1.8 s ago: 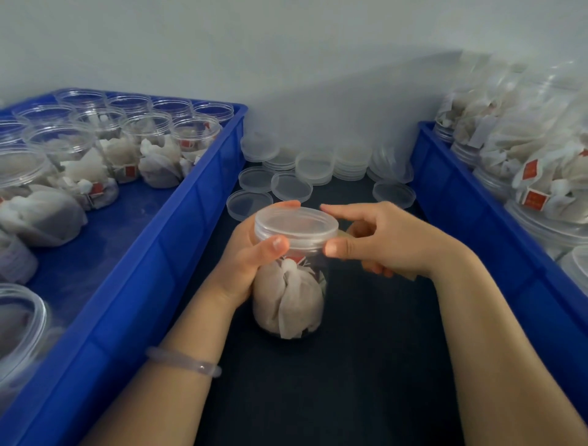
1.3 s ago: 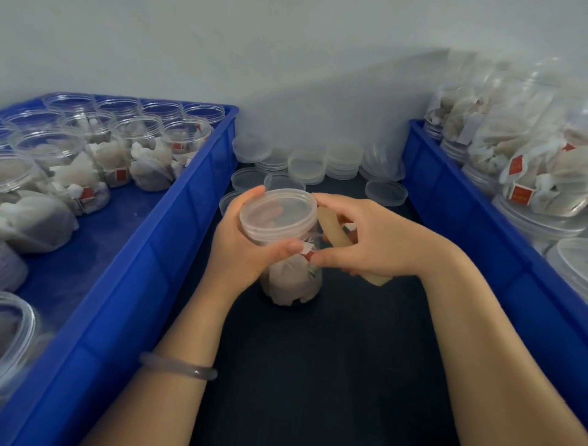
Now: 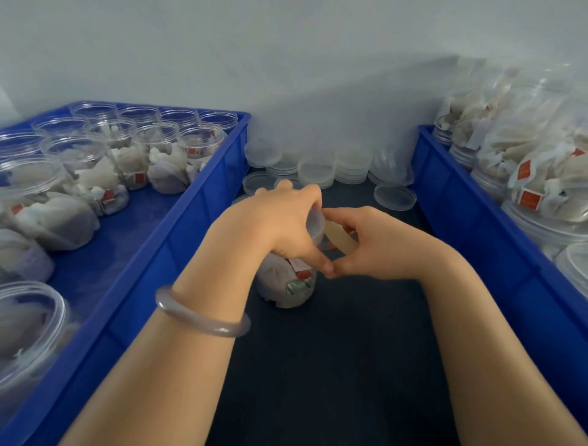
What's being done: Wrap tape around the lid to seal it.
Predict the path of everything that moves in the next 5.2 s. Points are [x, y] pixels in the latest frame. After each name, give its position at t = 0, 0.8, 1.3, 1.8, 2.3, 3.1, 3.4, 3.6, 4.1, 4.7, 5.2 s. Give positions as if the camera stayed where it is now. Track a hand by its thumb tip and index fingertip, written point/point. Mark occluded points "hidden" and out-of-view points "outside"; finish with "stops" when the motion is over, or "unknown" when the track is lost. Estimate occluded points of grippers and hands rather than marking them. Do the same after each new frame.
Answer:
clear plastic jar of tea bags with lid: [288, 259] [286, 259] [298, 256] [301, 259] [289, 231] [298, 233] [297, 234] [295, 235] [291, 232] stops
roll of clear yellowish tape: [347, 241] [343, 235] [348, 241] [349, 260] [350, 278] [362, 269] stops
left hand: [334, 270]/[323, 210] [324, 250]/[328, 221] [341, 217]/[329, 221] [345, 223]/[334, 210] [324, 208]/[317, 197] [330, 218]/[318, 194] [329, 223]/[317, 197] [331, 230]/[319, 200] [280, 153]/[295, 146] [266, 187]/[280, 182] [265, 188]/[281, 183]
right hand: [317, 273]/[298, 229] [317, 259]/[327, 217] [340, 237]/[340, 232] [347, 250]/[347, 235] [331, 286]/[332, 268] [332, 215]/[329, 196] [338, 214]/[329, 197] [338, 211]/[325, 193] [318, 226]/[325, 207] [341, 212]/[339, 202] [325, 218]/[321, 215]

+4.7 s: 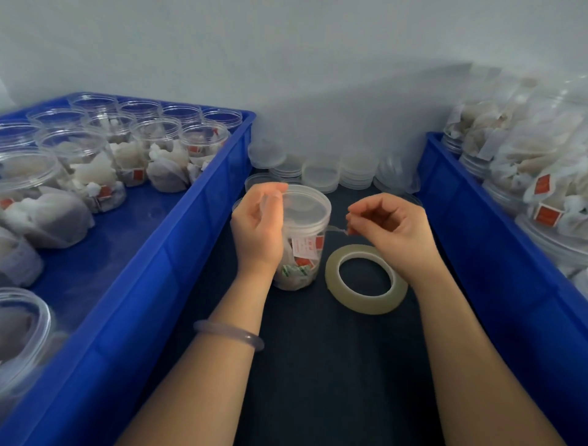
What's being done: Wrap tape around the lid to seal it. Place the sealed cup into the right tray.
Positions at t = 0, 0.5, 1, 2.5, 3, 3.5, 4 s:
clear plastic jar of tea bags with lid: [300, 239] [297, 240] [301, 242] [307, 254] outside hidden outside
left hand: [271, 191]/[286, 187] [271, 193]/[287, 188] [276, 190]/[292, 192] [291, 201]/[303, 194] outside unknown
right hand: [349, 220]/[349, 211] [332, 226]/[329, 223] [327, 231]/[335, 228] [329, 209]/[329, 190] outside unknown

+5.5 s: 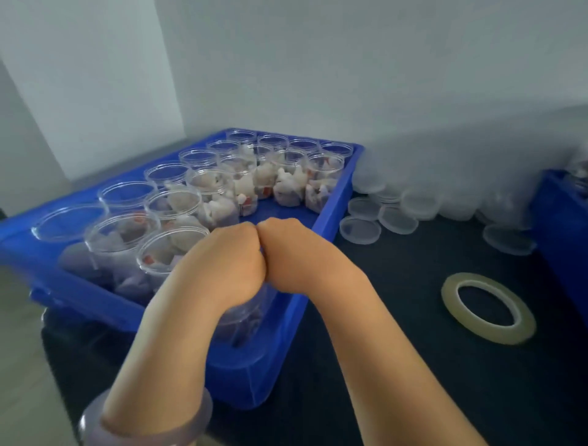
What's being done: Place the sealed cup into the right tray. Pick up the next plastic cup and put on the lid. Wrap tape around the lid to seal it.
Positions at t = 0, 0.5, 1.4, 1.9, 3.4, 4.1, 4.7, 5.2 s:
roll of clear yellowish tape: [487, 307] [487, 307] [487, 307] [487, 307] hidden hidden [468, 291] [464, 291]
clear plastic jar of tea bags: [237, 303] [378, 194] [404, 272] [419, 281] [423, 285] [421, 288] [416, 255] [416, 255]
round translucent plastic lid: [359, 230] hidden hidden [419, 242] [429, 251] [430, 249] [417, 231] [417, 231]
left hand: [243, 253]/[252, 254] [376, 106]/[382, 68] [391, 227]/[404, 218] [394, 217]/[426, 224] [390, 242]/[429, 259] [422, 258]/[418, 253] [474, 285]/[459, 262] [454, 290]/[455, 269]
right hand: [265, 251]/[264, 259] [399, 120]/[387, 132] [380, 256]/[386, 252] [408, 255]/[389, 223] [403, 265]/[422, 223] [390, 246]/[413, 218] [470, 295]/[470, 296] [450, 310]/[461, 304]

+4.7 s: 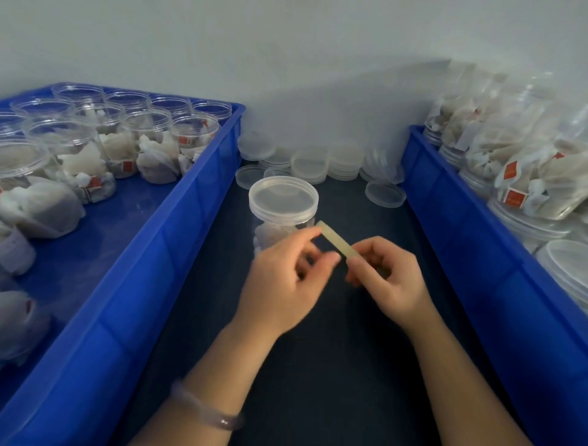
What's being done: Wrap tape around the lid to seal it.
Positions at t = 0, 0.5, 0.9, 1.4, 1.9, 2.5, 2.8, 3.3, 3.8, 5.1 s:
roll of clear yellowish tape: [347, 250] [345, 251] [345, 254] [348, 222] [339, 215] [338, 216] [337, 217] [336, 225] hidden [367, 265]
clear plastic jar of tea bags: [283, 225] [283, 225] [283, 225] [283, 225] [283, 228] [282, 230] [283, 229] [277, 249] [283, 265] [292, 269]
round translucent plastic lid: [283, 198] [283, 198] [283, 198] [283, 198] [284, 198] [284, 197] [284, 197] [276, 205] [290, 214] [298, 221]
left hand: [337, 250]/[328, 225] [326, 255]/[325, 233] [314, 244]/[322, 249] [295, 228]/[294, 233] [317, 238]/[284, 188] [310, 229]/[285, 194] [299, 222]/[283, 199] [283, 223]/[252, 181] [282, 225]/[272, 199] [306, 239]/[302, 212]
right hand: [343, 257]/[342, 258] [326, 276]/[335, 268] [326, 274]/[335, 264] [318, 229]/[314, 237] [310, 221]/[310, 227] [309, 220]/[310, 228] [304, 216]/[308, 223] [302, 223]/[328, 205] [312, 229]/[306, 218] [323, 253]/[302, 226]

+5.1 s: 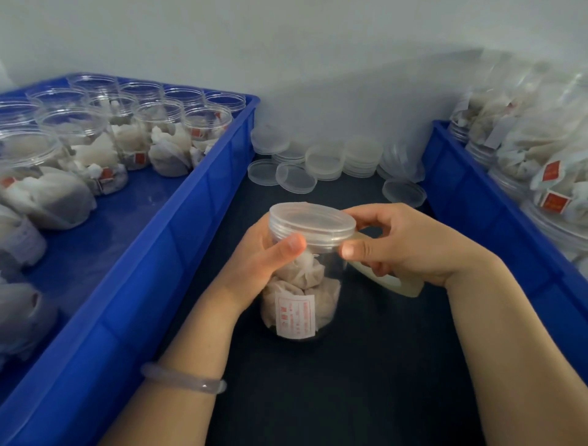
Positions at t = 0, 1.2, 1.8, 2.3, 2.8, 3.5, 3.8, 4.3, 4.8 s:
roll of clear yellowish tape: [386, 271] [387, 257] [380, 245] [376, 250] [393, 250] [363, 233] [362, 242] [375, 267] [364, 237]
clear plastic jar of tea bags: [304, 273] [302, 265] [298, 248] [299, 262] [298, 256] [297, 246] [298, 250] [302, 255] [297, 254]
round translucent plastic lid: [311, 222] [309, 215] [301, 205] [301, 216] [303, 212] [302, 217] [301, 219] [317, 212] [314, 216]
left hand: [321, 242]/[316, 211] [314, 220]/[292, 188] [336, 242]/[280, 181] [322, 246]/[297, 194] [311, 240]/[282, 186] [333, 267]/[278, 167] [333, 262]/[299, 184] [361, 279]/[352, 214] [345, 260]/[355, 212]
right hand: [339, 258]/[316, 227] [328, 237]/[317, 227] [328, 252]/[322, 209] [314, 240]/[311, 217] [331, 248]/[320, 219] [314, 256]/[334, 224] [319, 265]/[336, 223] [334, 251]/[347, 227] [342, 248]/[335, 207]

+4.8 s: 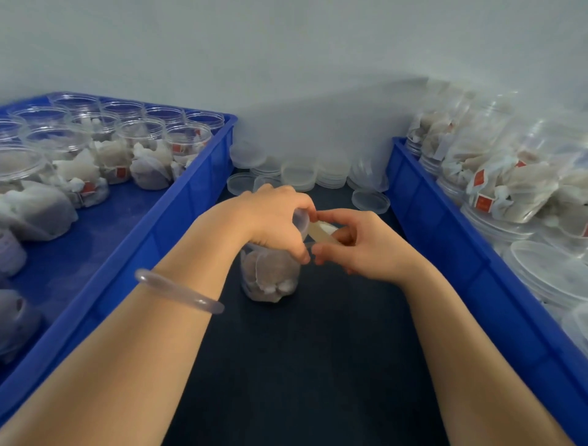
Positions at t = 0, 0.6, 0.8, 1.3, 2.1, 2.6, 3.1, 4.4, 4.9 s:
roll of clear yellowish tape: [329, 236] [326, 231] [324, 231] [330, 244] [337, 261] [325, 267] stops
clear plastic jar of tea bags: [272, 256] [274, 258] [273, 257] [277, 255] [272, 238] [272, 252] [272, 255] [282, 270] [284, 264]
round translucent plastic lid: [285, 219] [284, 221] [285, 222] [279, 215] [271, 207] [266, 216] [268, 217] [283, 240] [281, 234]
left hand: [313, 257]/[322, 215] [316, 257]/[320, 196] [324, 256]/[320, 202] [313, 231]/[311, 218] [253, 160]/[257, 163] [222, 200]/[269, 207] [220, 195]/[272, 210] [261, 204]/[280, 195] [254, 203]/[261, 182]
right hand: [309, 246]/[304, 212] [301, 241]/[304, 214] [296, 242]/[299, 220] [324, 239]/[325, 229] [294, 270]/[305, 252] [299, 233]/[302, 213] [312, 228]/[302, 234] [317, 208]/[295, 201] [303, 197]/[299, 190]

